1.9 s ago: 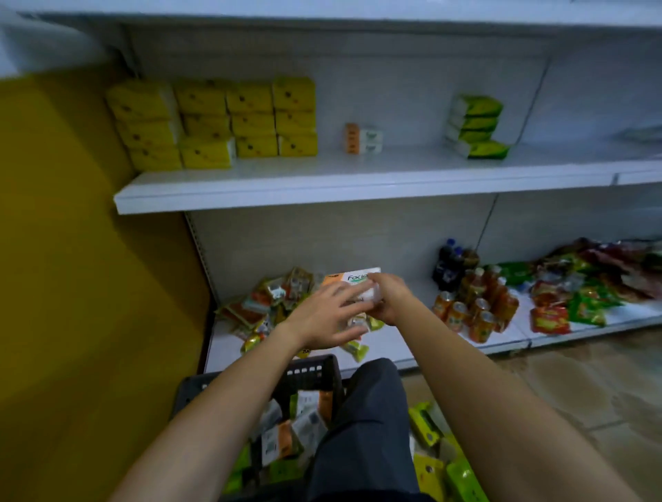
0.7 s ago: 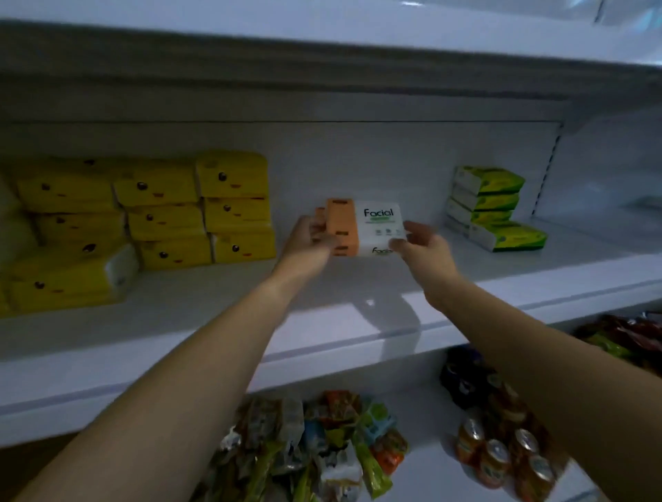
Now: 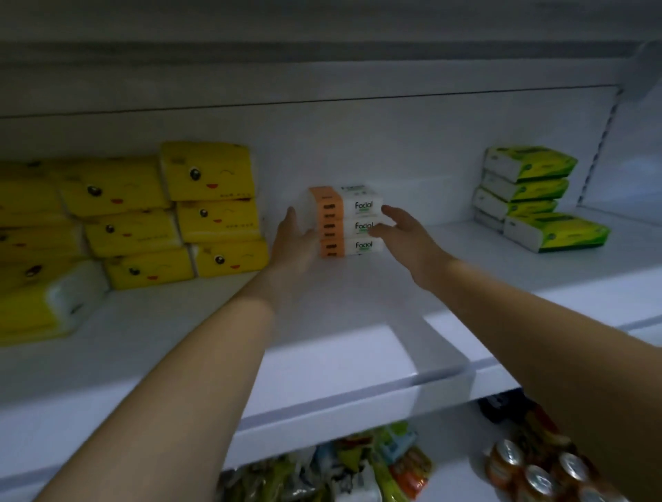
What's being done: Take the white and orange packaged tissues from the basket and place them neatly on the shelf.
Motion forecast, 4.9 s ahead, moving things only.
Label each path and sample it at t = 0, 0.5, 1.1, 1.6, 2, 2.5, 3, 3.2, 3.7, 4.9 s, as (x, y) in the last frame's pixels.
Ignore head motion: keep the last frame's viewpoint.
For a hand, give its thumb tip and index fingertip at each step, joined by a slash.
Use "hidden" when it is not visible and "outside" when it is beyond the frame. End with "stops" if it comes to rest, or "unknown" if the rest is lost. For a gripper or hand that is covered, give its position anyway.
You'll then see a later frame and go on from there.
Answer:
white and orange tissue pack: outside outside outside outside outside outside outside outside outside (358, 296)
left hand: (311, 229)/(289, 205) outside/(231, 475) unknown
right hand: (369, 227)/(379, 203) outside unknown

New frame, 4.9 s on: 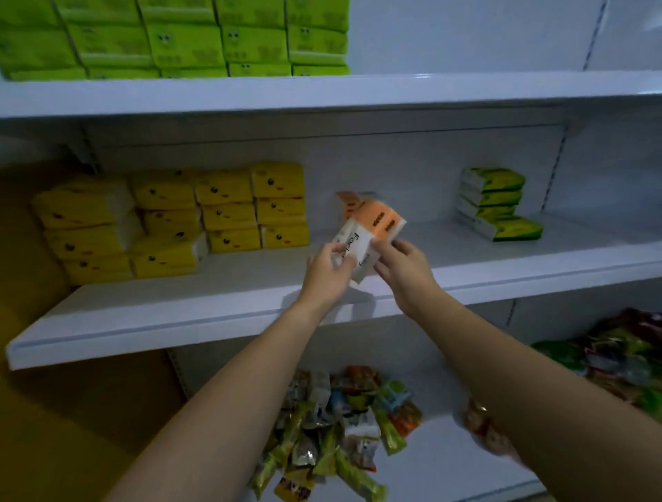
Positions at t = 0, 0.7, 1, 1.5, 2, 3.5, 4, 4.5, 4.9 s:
white and orange tissue pack: (367, 236) (366, 192) stops
white and orange tissue pack: outside outside outside outside outside outside outside (186, 501) (297, 333)
left hand: (352, 252)/(347, 244) (344, 189)/(343, 188) (346, 195)/(348, 196) (335, 233)/(324, 217) (242, 481)/(234, 439) outside outside (160, 501)/(141, 472) (281, 352)/(267, 336)
right hand: (371, 246)/(372, 239) (384, 197)/(382, 182) (386, 194)/(392, 181) (364, 233)/(367, 212) outside/(267, 462) outside outside (237, 482)/(259, 447) (312, 324)/(332, 294)

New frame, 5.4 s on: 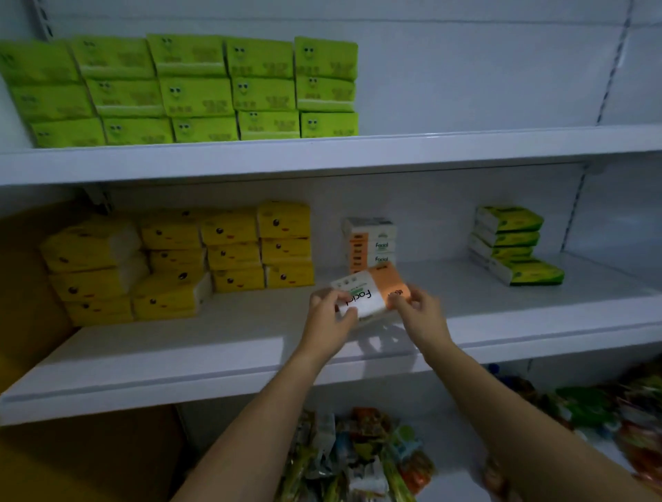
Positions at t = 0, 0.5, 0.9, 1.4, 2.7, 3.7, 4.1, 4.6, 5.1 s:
left hand: (351, 307)/(351, 299) (354, 294)/(352, 285) (344, 290)/(346, 290) (356, 284)/(357, 278) outside/(222, 501) outside outside outside outside
right hand: (390, 297)/(389, 295) (362, 301)/(373, 288) (380, 306)/(382, 290) (396, 291)/(399, 286) outside outside outside outside outside

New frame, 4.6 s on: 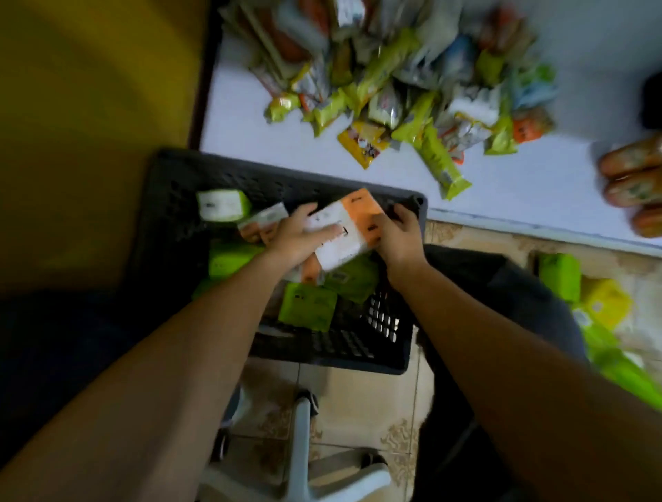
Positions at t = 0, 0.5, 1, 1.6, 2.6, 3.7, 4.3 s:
white and orange tissue pack: (344, 229) (508, 308) hidden hidden hidden hidden hidden
white and orange tissue pack: (305, 271) (305, 271) (305, 271) (305, 271) (305, 271) (305, 271) (299, 258)
right hand: (372, 213)/(390, 206) (630, 116)/(617, 61) unknown

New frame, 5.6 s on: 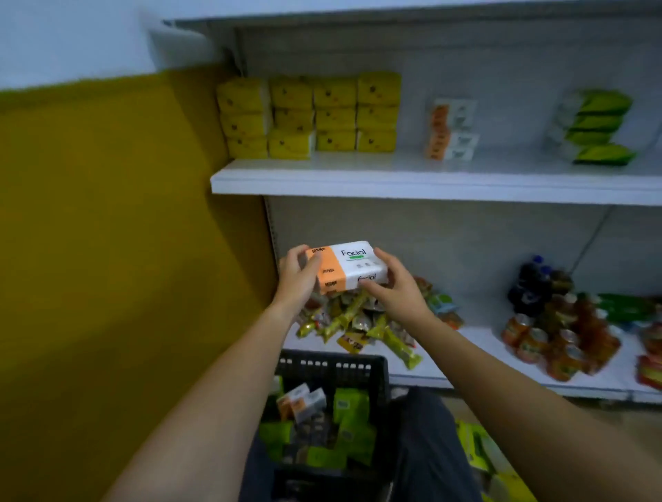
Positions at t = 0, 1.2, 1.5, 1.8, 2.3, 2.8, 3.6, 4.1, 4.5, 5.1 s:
white and orange tissue pack: (346, 266) (461, 120) stops
white and orange tissue pack: (308, 405) (308, 405) (308, 405) (308, 405) (308, 405) (308, 405) (318, 398) (303, 314) (321, 239) (435, 165)
left hand: (316, 252)/(310, 245) (448, 126)/(451, 114) (435, 138)/(436, 121) (402, 180)/(397, 159) (300, 357)/(289, 345) (305, 397)/(295, 394) (303, 389)/(296, 394) (305, 325)/(298, 320) (314, 249)/(291, 223) (409, 172)/(423, 154)
right hand: (361, 281)/(373, 248) (476, 126)/(486, 114) (465, 144)/(473, 126) (418, 189)/(422, 163) (325, 361)/(328, 336) (320, 397)/(324, 382) (320, 393)/(328, 386) (308, 303)/(313, 289) (317, 272)/(328, 241) (451, 153)/(471, 147)

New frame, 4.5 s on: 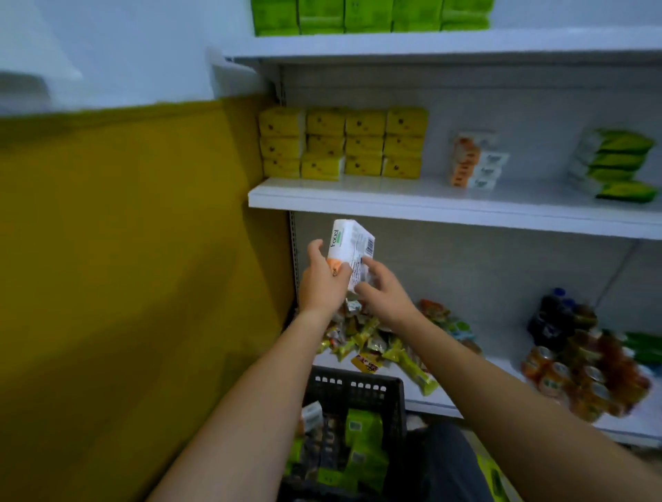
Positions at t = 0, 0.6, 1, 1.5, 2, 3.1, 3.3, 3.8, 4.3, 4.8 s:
white and orange tissue pack: (351, 254) (457, 195) (489, 142) (490, 141) (485, 143) stops
white and orange tissue pack: (311, 416) (311, 416) (311, 416) (311, 416) (311, 416) (311, 416) (311, 416) (308, 411) (320, 376) (356, 265)
left hand: (345, 262)/(324, 237) (437, 196)/(451, 182) (479, 133)/(460, 115) (471, 140)/(477, 130) (457, 152)/(452, 137) (296, 397)/(285, 388) (302, 406)/(293, 399) (302, 418)/(293, 411) (309, 377)/(305, 382) (331, 273)/(329, 263)
right hand: (347, 283)/(357, 256) (478, 182)/(495, 177) (509, 141)/(519, 135) (509, 138)/(516, 131) (483, 161)/(499, 137) (317, 400)/(322, 385) (318, 412)/(322, 397) (310, 409)/(319, 394) (332, 371)/(336, 373) (374, 277)/(382, 274)

